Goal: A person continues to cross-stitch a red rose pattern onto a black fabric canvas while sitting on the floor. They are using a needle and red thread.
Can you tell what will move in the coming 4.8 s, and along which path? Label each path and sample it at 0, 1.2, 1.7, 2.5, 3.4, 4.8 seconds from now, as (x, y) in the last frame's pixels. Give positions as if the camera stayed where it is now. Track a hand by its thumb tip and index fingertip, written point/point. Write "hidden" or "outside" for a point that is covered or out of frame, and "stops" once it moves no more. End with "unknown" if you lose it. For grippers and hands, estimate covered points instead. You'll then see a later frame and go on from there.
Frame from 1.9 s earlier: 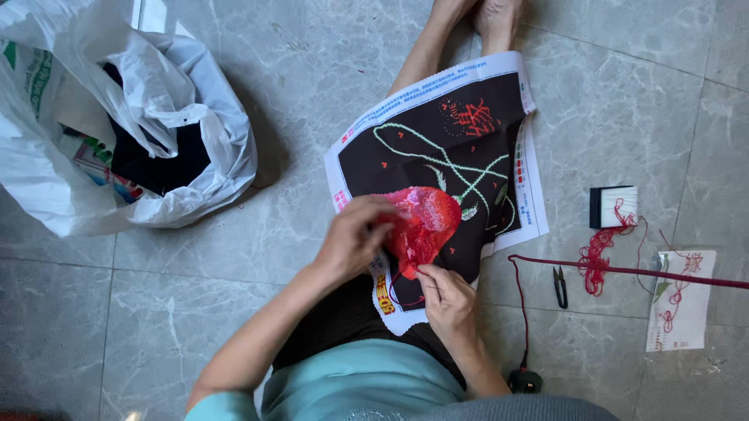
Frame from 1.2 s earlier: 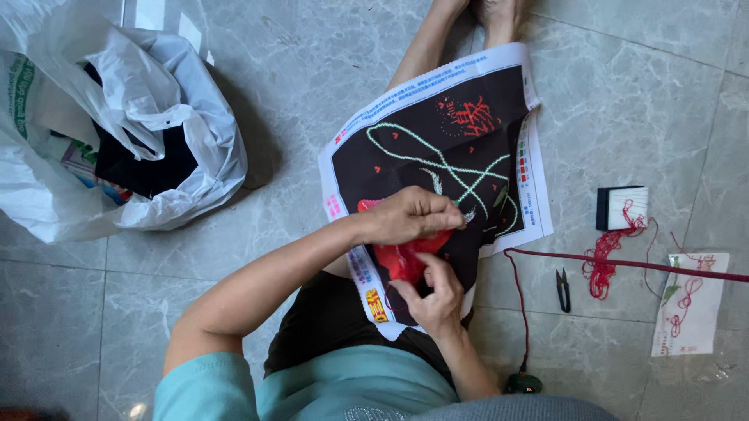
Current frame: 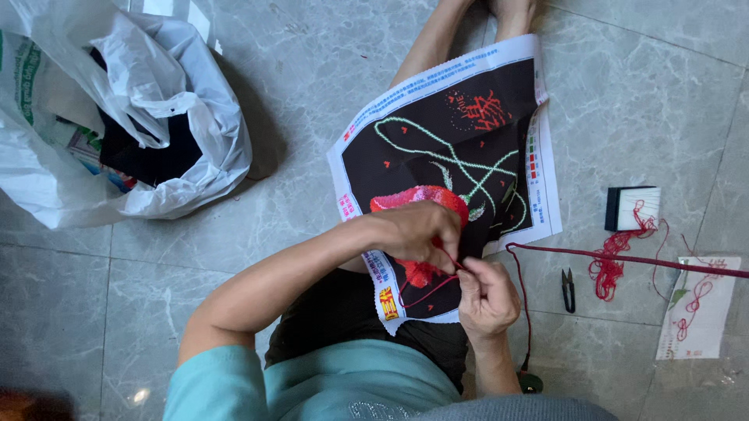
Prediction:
black cross-stitch canvas with red rose: (442, 181) (447, 180) (450, 189) (444, 187) (427, 188) (430, 188)
red embroidery thread: (435, 281) (426, 250) (425, 282) (414, 235) (385, 222) (397, 227)
left hand: (452, 270)/(456, 263) (447, 237)/(470, 215) (463, 256)/(489, 255) (409, 247)/(401, 251) (358, 252)/(355, 238) (387, 257)/(362, 222)
right hand: (462, 267)/(466, 260) (408, 260)/(414, 260) (454, 258)/(455, 258) (425, 235)/(424, 242) (428, 248)/(417, 234) (428, 192)/(427, 193)

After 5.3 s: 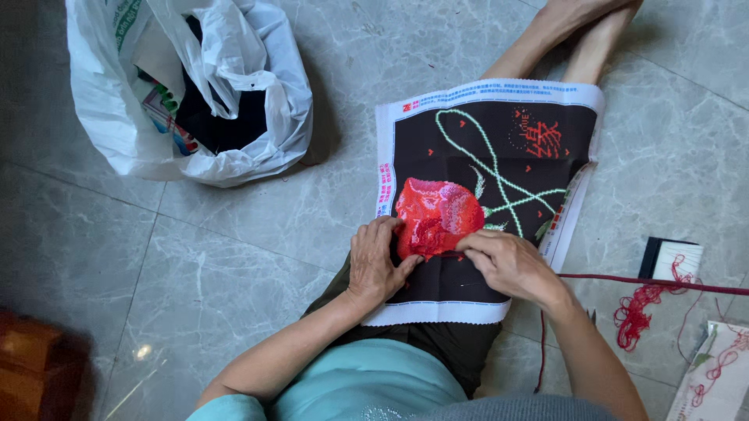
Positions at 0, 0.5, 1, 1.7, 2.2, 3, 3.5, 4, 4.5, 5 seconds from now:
red embroidery thread: (438, 246) (440, 243) (432, 242) (443, 265) (444, 265) (425, 255) (411, 250) (415, 252) (415, 250) (434, 242)
left hand: (420, 261)/(402, 224) (420, 261)/(404, 222) (418, 278)/(399, 222) (411, 278)/(399, 223) (412, 248)/(410, 239) (405, 248)/(384, 210) (407, 267)/(377, 217) (408, 269)/(378, 218) (409, 269)/(380, 218) (407, 270)/(385, 223)
right hand: (469, 251)/(457, 253) (469, 227)/(455, 224) (426, 256)/(432, 252) (409, 285)/(410, 291) (413, 277)/(410, 277) (431, 255)/(426, 250) (412, 250)/(410, 245) (418, 249)/(417, 245) (426, 246)/(421, 237) (455, 226)/(451, 225)

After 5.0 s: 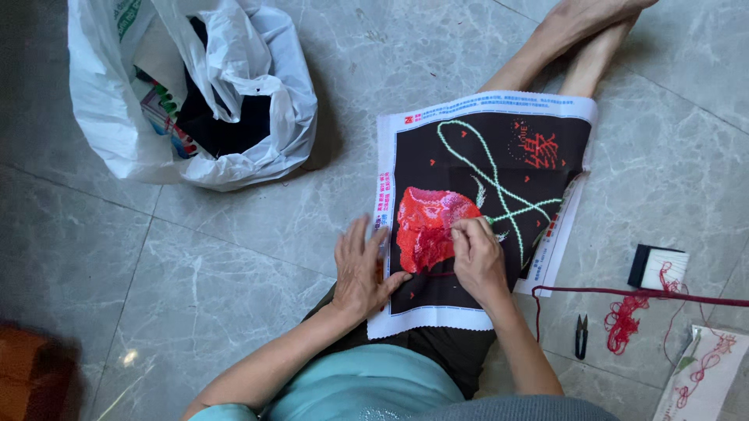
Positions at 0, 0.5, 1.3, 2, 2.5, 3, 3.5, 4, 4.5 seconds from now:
red embroidery thread: (435, 248) (432, 242) (419, 227) (422, 229) (425, 231) (434, 234) (422, 230) (425, 226) (419, 225)
sewing needle: hidden hidden (403, 200) (425, 204) (425, 211) (412, 199) (421, 205) (408, 202) (403, 177)
left hand: (409, 275)/(387, 229) (419, 251)/(417, 245) (398, 199)/(401, 183) (420, 205)/(429, 193) (426, 214)/(435, 201) (411, 202)/(412, 188) (419, 208)/(423, 195) (409, 190)/(411, 181) (399, 177)/(403, 171)
right hand: (457, 232)/(453, 231) (455, 233)/(448, 235) (452, 235)/(446, 228) (415, 243)/(412, 241) (419, 230)/(419, 213) (455, 220)/(452, 214) (415, 246)/(418, 216) (434, 232)/(431, 217) (433, 225)/(428, 223)

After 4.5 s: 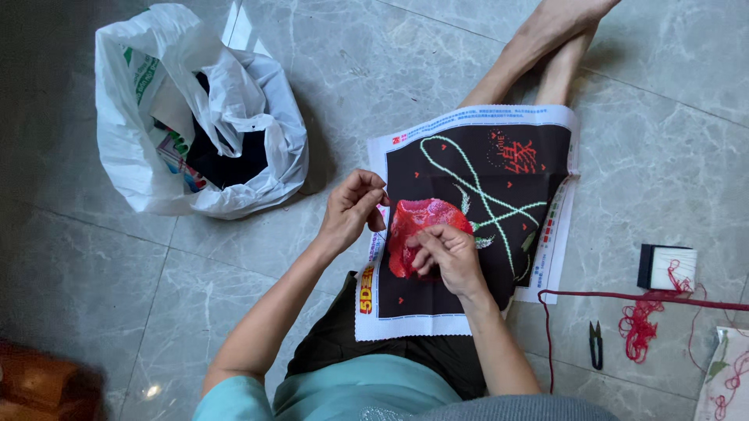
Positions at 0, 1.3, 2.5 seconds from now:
red embroidery thread: (405, 236) (423, 235) (433, 275)
sewing needle: (384, 192) (406, 213) (375, 160)
left hand: (380, 192)/(384, 187) (405, 222)/(414, 204) (378, 164)/(385, 168)
right hand: (420, 235)/(416, 234) (445, 175)/(439, 160) (466, 293)/(461, 289)

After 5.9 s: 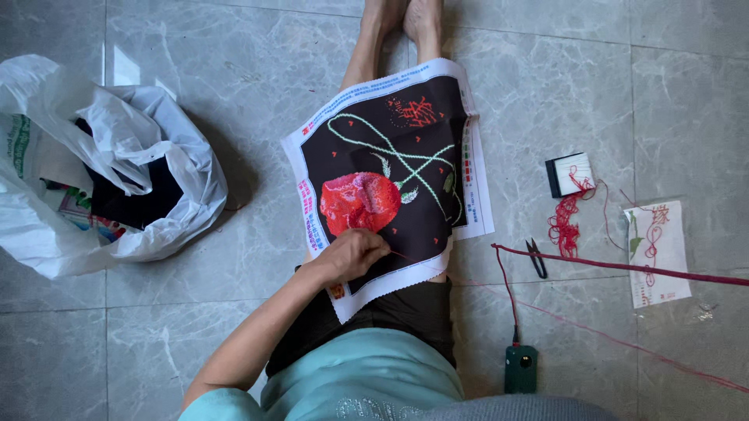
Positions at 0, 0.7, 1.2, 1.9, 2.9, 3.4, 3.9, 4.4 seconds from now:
red embroidery thread: (491, 292) (411, 235) (384, 231) (363, 228) (368, 215) (371, 222) stops
left hand: (385, 253)/(393, 249) (390, 260)/(398, 264) (308, 222)/(292, 226) (334, 226)/(323, 221) (367, 243)/(359, 234) (363, 244)/(355, 236) (358, 246)/(356, 233) (365, 241)/(355, 236)
right hand: (687, 406)/(679, 402) (466, 188)/(466, 183) unknown

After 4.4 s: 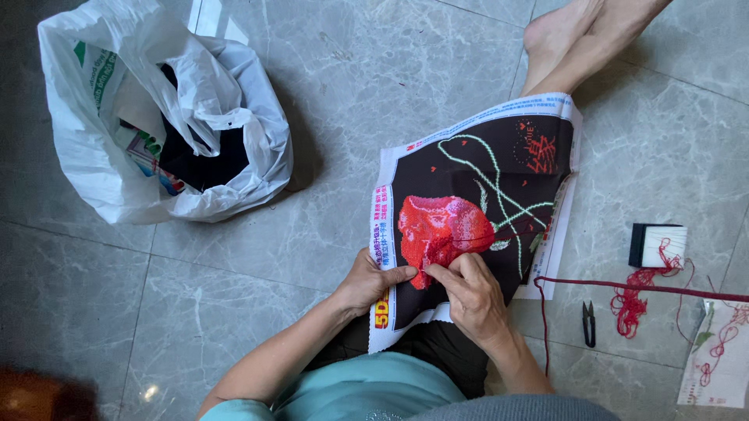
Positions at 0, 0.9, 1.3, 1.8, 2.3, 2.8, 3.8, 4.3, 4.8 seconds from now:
red embroidery thread: (433, 250) (434, 250) (436, 252) (443, 256) (445, 252) (437, 270) hidden hidden (437, 268)
sewing needle: (423, 269) (425, 269) (428, 270) (443, 271) hidden hidden hidden hidden hidden
left hand: (426, 270)/(416, 260) (424, 268)/(418, 257) (425, 272)/(421, 258) (426, 277)/(423, 259) (422, 264)/(422, 254) (420, 257)/(415, 258) (414, 241)/(412, 246) (407, 239)/(403, 244) (417, 280)/(412, 261)
right hand: (446, 272)/(426, 270) (441, 267)/(424, 268) (438, 268)/(430, 269) (449, 271)/(444, 269) (439, 274)/(433, 268) (411, 294)/(402, 285) unknown

